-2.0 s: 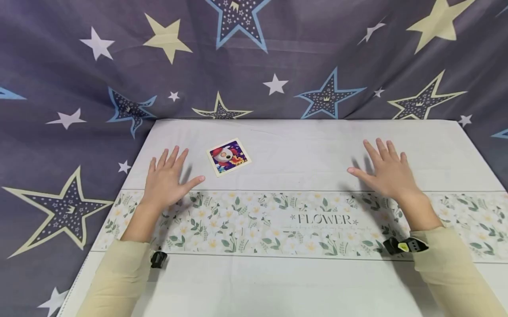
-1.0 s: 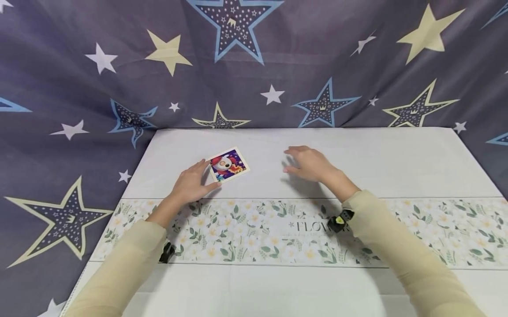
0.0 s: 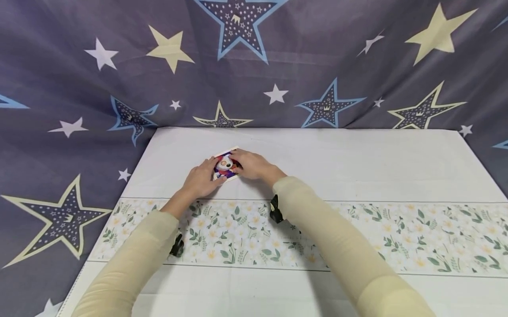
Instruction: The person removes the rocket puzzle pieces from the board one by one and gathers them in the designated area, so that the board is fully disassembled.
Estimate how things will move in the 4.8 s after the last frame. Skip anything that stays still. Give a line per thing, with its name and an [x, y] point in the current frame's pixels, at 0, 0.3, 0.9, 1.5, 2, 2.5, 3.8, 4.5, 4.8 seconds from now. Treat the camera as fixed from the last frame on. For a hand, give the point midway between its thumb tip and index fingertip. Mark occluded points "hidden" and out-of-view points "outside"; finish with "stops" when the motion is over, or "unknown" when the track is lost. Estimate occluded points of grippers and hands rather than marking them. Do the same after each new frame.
wooden puzzle board: [227, 165] [227, 165] [229, 167] [233, 168] [241, 173] [254, 182] [277, 215] stops
purple corner puzzle piece: hidden hidden hidden hidden [250, 161] [264, 170] [289, 200] stops
red, white and purple puzzle piece: [224, 158] [225, 158] [226, 159] [231, 160] [240, 164] [253, 172] [277, 201] stops
red and purple corner puzzle piece: hidden hidden hidden hidden hidden [244, 173] [266, 200] stops
left hand: [216, 166] [217, 166] [219, 168] [223, 171] [231, 175] [243, 183] [265, 215] [275, 218] [279, 222]
right hand: [226, 163] [226, 164] [229, 165] [234, 168] [241, 174] [254, 183] [278, 218] [286, 206] [284, 203]

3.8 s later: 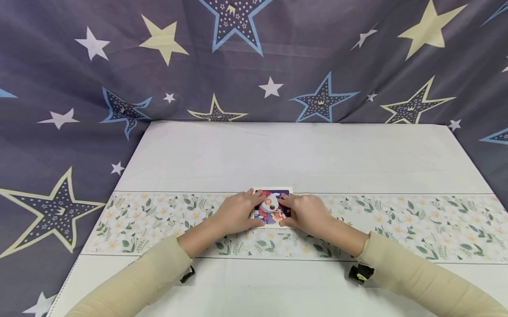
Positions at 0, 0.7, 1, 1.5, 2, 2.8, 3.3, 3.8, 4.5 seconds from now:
left hand: [261, 208] [270, 210] [274, 214] [270, 218] stops
right hand: [273, 211] [281, 199] [279, 197] [278, 196] [278, 196] [278, 198] [278, 197] [278, 196] [278, 191]

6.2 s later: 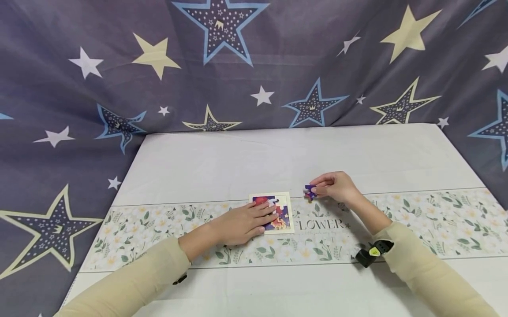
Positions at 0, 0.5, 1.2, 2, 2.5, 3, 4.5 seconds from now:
purple corner puzzle piece: [310, 191] [330, 192] [345, 190] [345, 189] [347, 189] stops
right hand: [306, 188] [326, 187] [340, 185] [340, 184] [343, 185] [345, 186] [268, 200]

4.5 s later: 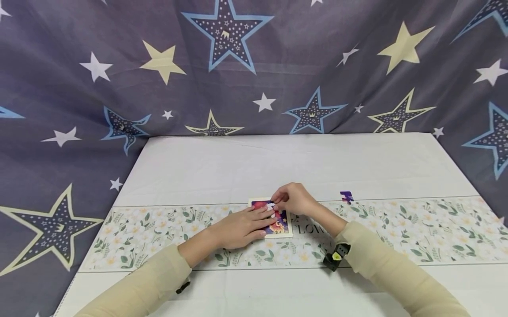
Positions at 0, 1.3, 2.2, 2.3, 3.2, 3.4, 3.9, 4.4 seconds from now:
red, white and purple puzzle piece: [270, 204] [267, 198] [298, 191] [301, 193] [324, 196] stops
right hand: [268, 204] [267, 193] [297, 187] [301, 188] [322, 192] stops

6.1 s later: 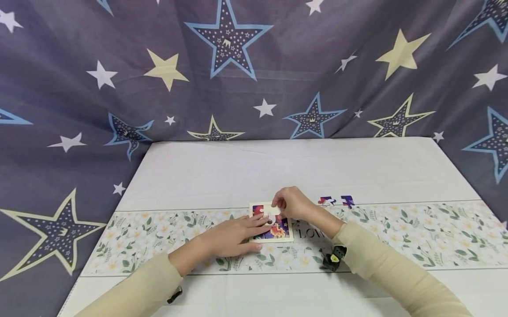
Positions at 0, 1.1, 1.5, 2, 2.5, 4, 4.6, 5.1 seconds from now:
red and purple corner puzzle piece: [259, 210] [259, 210] [258, 210] [257, 210] [257, 210] [272, 202] [303, 194] [306, 199]
right hand: [271, 212] [257, 209] [254, 208] [251, 207] [251, 206] [267, 198] [297, 191] [301, 194]

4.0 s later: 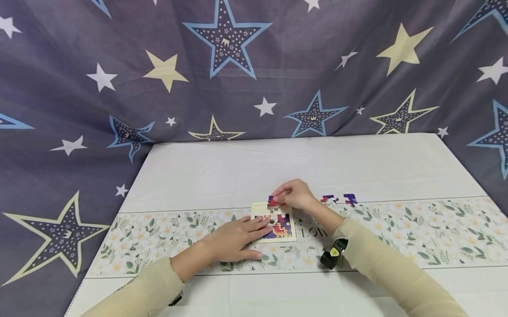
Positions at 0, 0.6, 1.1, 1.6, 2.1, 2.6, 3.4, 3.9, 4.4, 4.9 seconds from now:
red and purple corner puzzle piece: [274, 202] [305, 193] [308, 198] stops
right hand: [269, 198] [299, 190] [303, 193] [302, 193] [301, 191] [283, 205] [279, 219] [280, 219] [279, 223] [278, 223]

